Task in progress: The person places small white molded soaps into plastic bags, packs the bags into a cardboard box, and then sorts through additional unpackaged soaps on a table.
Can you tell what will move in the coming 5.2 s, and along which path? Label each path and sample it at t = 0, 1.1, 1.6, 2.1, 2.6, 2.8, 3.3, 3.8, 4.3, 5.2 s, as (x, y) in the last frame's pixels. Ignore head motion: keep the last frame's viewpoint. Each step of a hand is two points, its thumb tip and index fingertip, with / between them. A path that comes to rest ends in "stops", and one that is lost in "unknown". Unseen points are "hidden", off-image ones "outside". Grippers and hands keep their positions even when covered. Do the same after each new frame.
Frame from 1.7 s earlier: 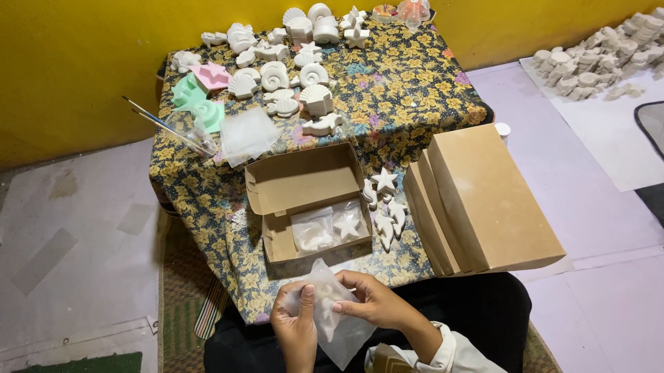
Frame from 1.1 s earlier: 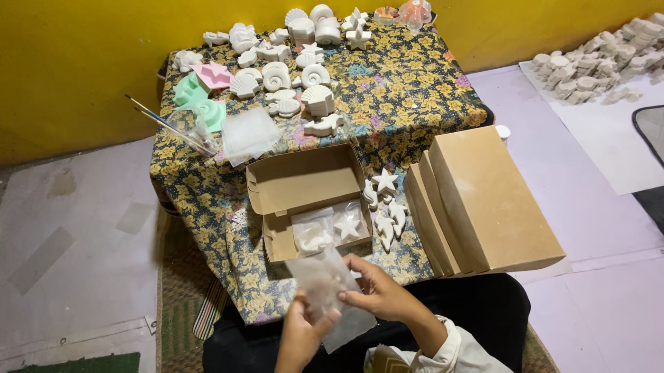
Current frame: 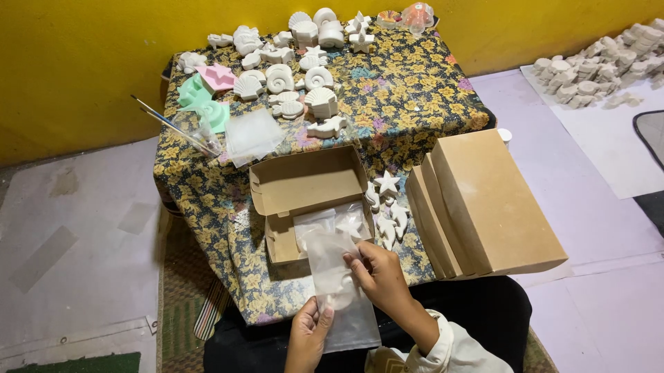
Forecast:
translucent plastic bag with a white soap: (341, 291) (332, 291) (334, 291) (327, 278) (329, 277) (325, 275) (324, 270) (328, 272) (319, 284) (300, 280)
left hand: (331, 311)/(336, 300) (331, 313)/(324, 293) (339, 317)/(335, 296) (332, 311)/(326, 294) (337, 314)/(327, 292) (338, 313)/(321, 287) (332, 307)/(324, 293) (340, 306)/(328, 293) (317, 304)/(313, 289) (317, 293)/(315, 293)
right hand: (349, 261)/(354, 270) (341, 274)/(347, 280) (342, 269)/(350, 277) (339, 278)/(338, 285) (339, 274)/(342, 279) (337, 275)/(339, 278) (342, 284)/(349, 292) (340, 276)/(335, 277) (344, 305)/(343, 289) (345, 300)/(341, 292)

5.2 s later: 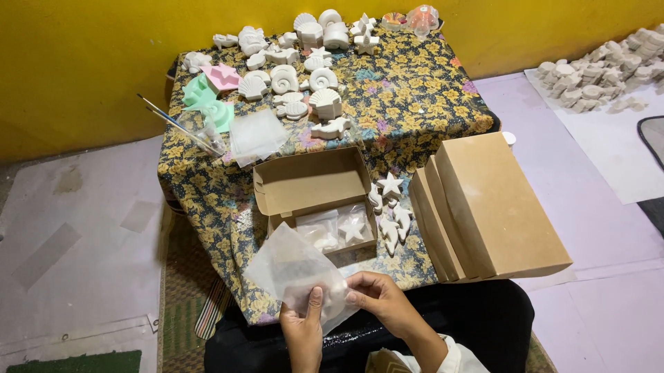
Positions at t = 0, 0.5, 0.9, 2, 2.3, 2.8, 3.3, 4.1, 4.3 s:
translucent plastic bag with a white soap: (303, 280) (302, 279) (308, 284) (341, 266) (342, 265) (340, 264) (339, 270) stops
left hand: (319, 293)/(318, 293) (338, 302)/(317, 281) (313, 295)/(318, 293) (341, 275)/(340, 268) (338, 273)/(339, 273) (334, 271)/(332, 274) (327, 266)/(325, 272) (330, 270)/(326, 268) (342, 276)/(324, 262)
right hand: (347, 300)/(343, 292) (350, 287)/(347, 284) (356, 281)/(360, 288) (352, 279)/(350, 274) (358, 274)/(360, 275) (361, 267)/(364, 268) (361, 266)/(365, 261) (366, 263)/(364, 255) (366, 264)/(372, 248)

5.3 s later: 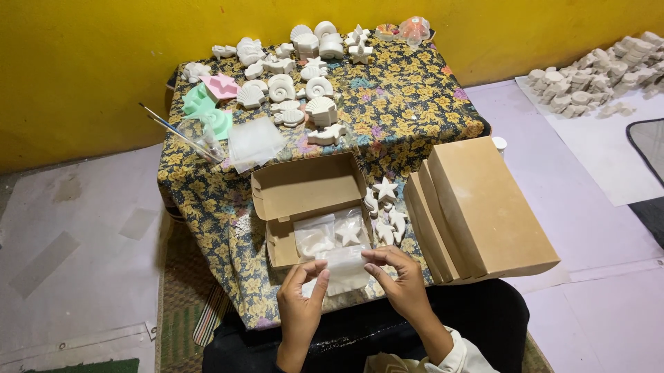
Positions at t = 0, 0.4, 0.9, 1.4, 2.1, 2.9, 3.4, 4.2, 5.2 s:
left hand: (329, 275)/(325, 265) (330, 278)/(326, 274) (328, 277)/(323, 275) (325, 273)/(327, 269) (332, 278)/(328, 277) (328, 275)/(322, 270) (334, 279)/(329, 270) stops

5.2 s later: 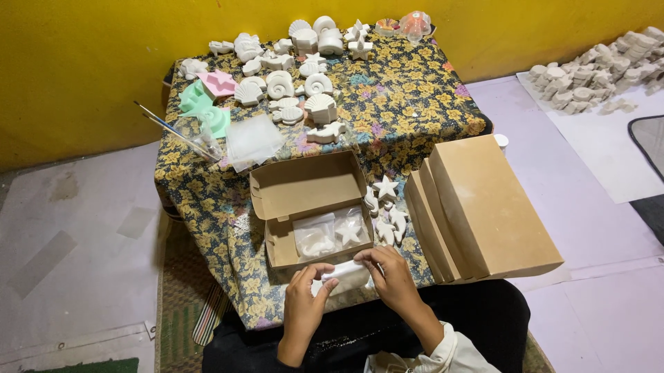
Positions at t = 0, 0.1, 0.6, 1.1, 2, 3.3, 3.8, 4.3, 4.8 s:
translucent plastic bag with a white soap: (344, 277) (344, 277) (342, 279) (340, 279) (331, 270) (289, 242) (287, 243) (287, 241) (294, 242)
left hand: (337, 282)/(331, 271) (336, 278)/(330, 271) (329, 273)/(325, 268) (330, 271)/(329, 266) (312, 268)/(308, 260) (275, 256)/(272, 251) (275, 254)/(269, 240) (299, 258)/(294, 244) (299, 258)/(291, 242)
right hand: (361, 263)/(355, 261) (356, 269)/(355, 260) (358, 265)/(357, 265) (356, 277)/(354, 261) (346, 257)/(346, 258) (302, 222)/(303, 223) (292, 227)/(294, 224) (299, 228)/(300, 227) (308, 225)/(306, 224)

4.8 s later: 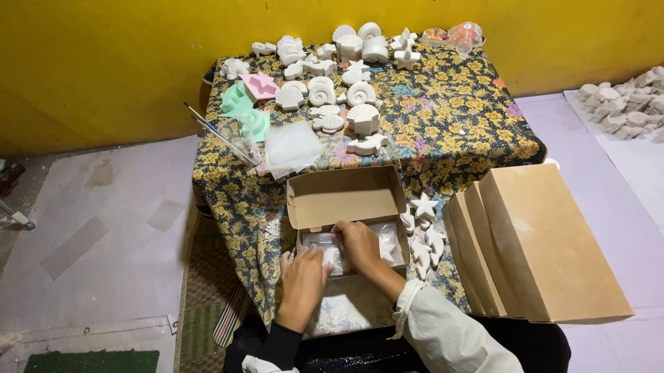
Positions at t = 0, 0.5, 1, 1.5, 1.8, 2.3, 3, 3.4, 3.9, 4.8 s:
left hand: (328, 268)/(319, 251) (337, 269)/(324, 246) (328, 276)/(330, 248) (327, 263)/(332, 257) (331, 270)/(332, 262) (326, 273)/(328, 269) (311, 273)/(317, 256) (320, 272)/(315, 251) (321, 263)/(319, 244) (327, 280)/(323, 270)
right hand: (340, 236)/(337, 235) (345, 234)/(344, 232) (348, 259)/(341, 248) (357, 261)/(344, 247) (357, 265)/(344, 248) (351, 257)/(344, 245) (334, 256)/(331, 244) (337, 267)/(333, 238) (341, 260)/(335, 236) (384, 270)/(383, 260)

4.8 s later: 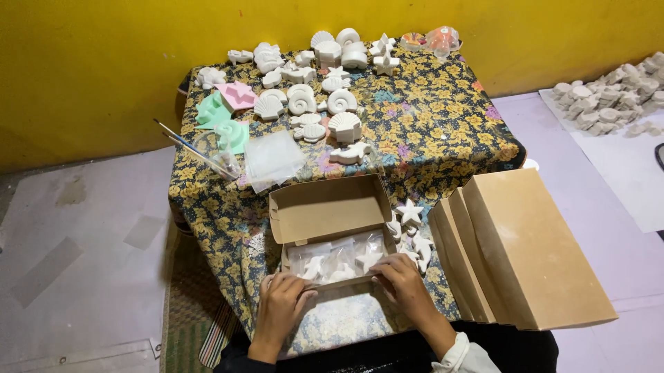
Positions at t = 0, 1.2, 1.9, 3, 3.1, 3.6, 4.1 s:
thin paintbrush with a pale handle: (198, 154) (198, 154) (199, 151) (190, 157) (196, 155) (204, 130) (201, 141)
left hand: (315, 294)/(310, 283) (305, 294)/(272, 271) (304, 290)/(274, 265) stops
right hand: (373, 280)/(371, 270) (246, 155)/(228, 146) (222, 153)/(236, 158) (202, 169)/(221, 164) (206, 166)/(223, 160) (215, 154)/(229, 150) (205, 154)/(222, 150)

